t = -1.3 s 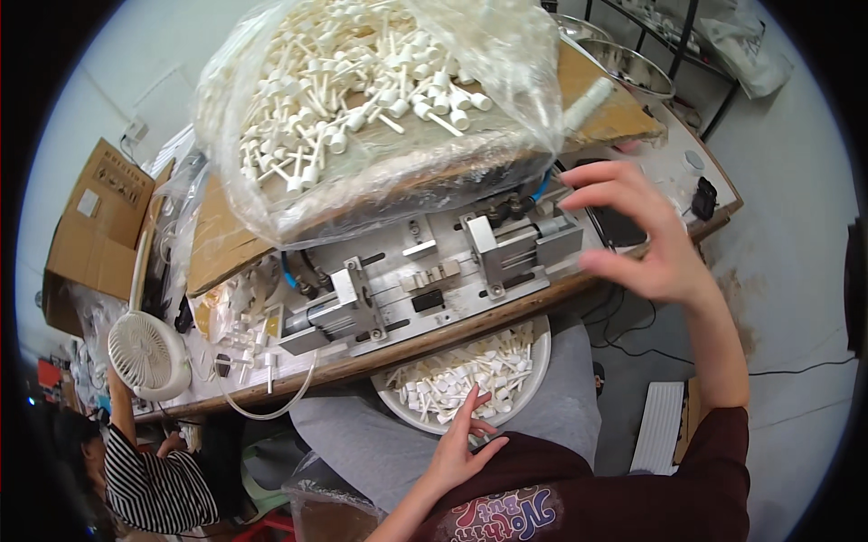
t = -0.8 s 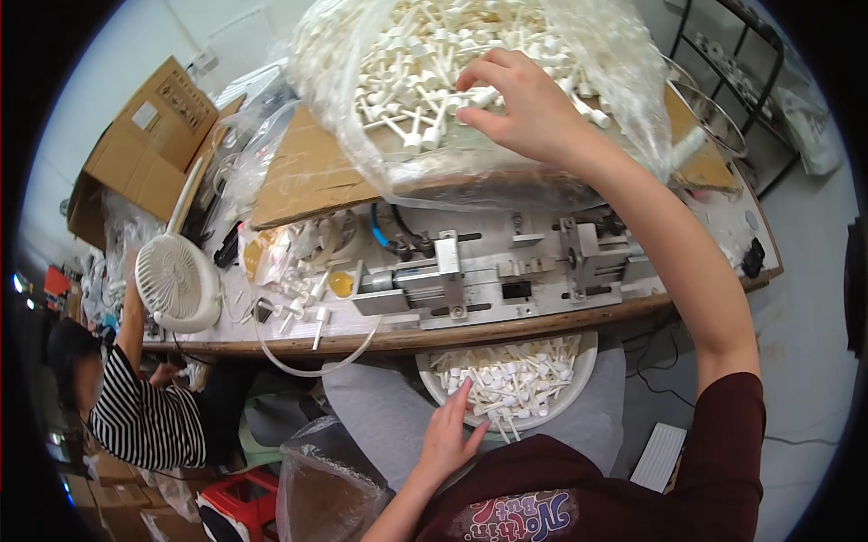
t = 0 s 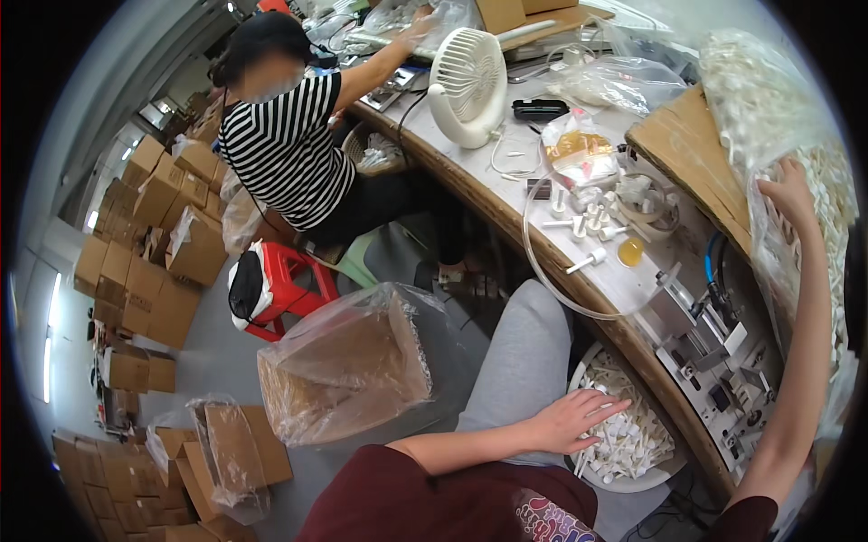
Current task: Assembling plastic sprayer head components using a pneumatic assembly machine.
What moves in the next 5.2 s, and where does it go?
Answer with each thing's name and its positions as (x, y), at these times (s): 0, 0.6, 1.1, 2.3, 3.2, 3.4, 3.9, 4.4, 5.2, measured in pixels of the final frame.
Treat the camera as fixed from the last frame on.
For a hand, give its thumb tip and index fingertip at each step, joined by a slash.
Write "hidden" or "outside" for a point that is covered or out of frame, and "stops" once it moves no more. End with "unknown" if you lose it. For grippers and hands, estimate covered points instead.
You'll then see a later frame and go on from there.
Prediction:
white plastic sprayer head with stem: hidden hidden hidden hidden hidden hidden (811, 301) (730, 405) (735, 388)
left hand: (594, 440)/(624, 400) (595, 437)/(626, 395) (595, 437)/(627, 396) (596, 436)/(627, 393) (594, 437)/(625, 395) (591, 436)/(617, 398) (582, 435)/(610, 398) (672, 432)/(707, 381) (702, 419)/(721, 409)
right hand: (765, 180)/(775, 153) (788, 215)/(790, 191) (806, 245)/(802, 210) (817, 274)/(822, 259) (819, 305)/(816, 275) (809, 295)/(808, 266) (813, 311)/(815, 302) (735, 415)/(749, 388) (792, 275)/(801, 251)

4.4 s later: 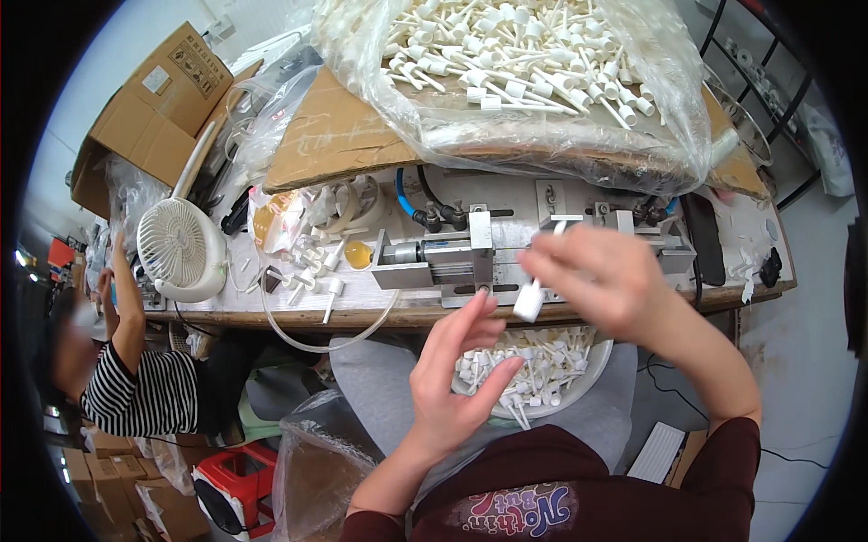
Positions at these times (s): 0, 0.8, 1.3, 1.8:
white plastic sprayer head with stem: (536, 285) (555, 249) (546, 255) (545, 247)
left hand: (512, 356)/(486, 294) (551, 303)/(558, 280) (544, 308)/(548, 285) (545, 303)/(551, 281)
right hand: (558, 282)/(538, 253) (522, 103)/(516, 74) (537, 108)/(544, 94) (527, 100)/(535, 86)

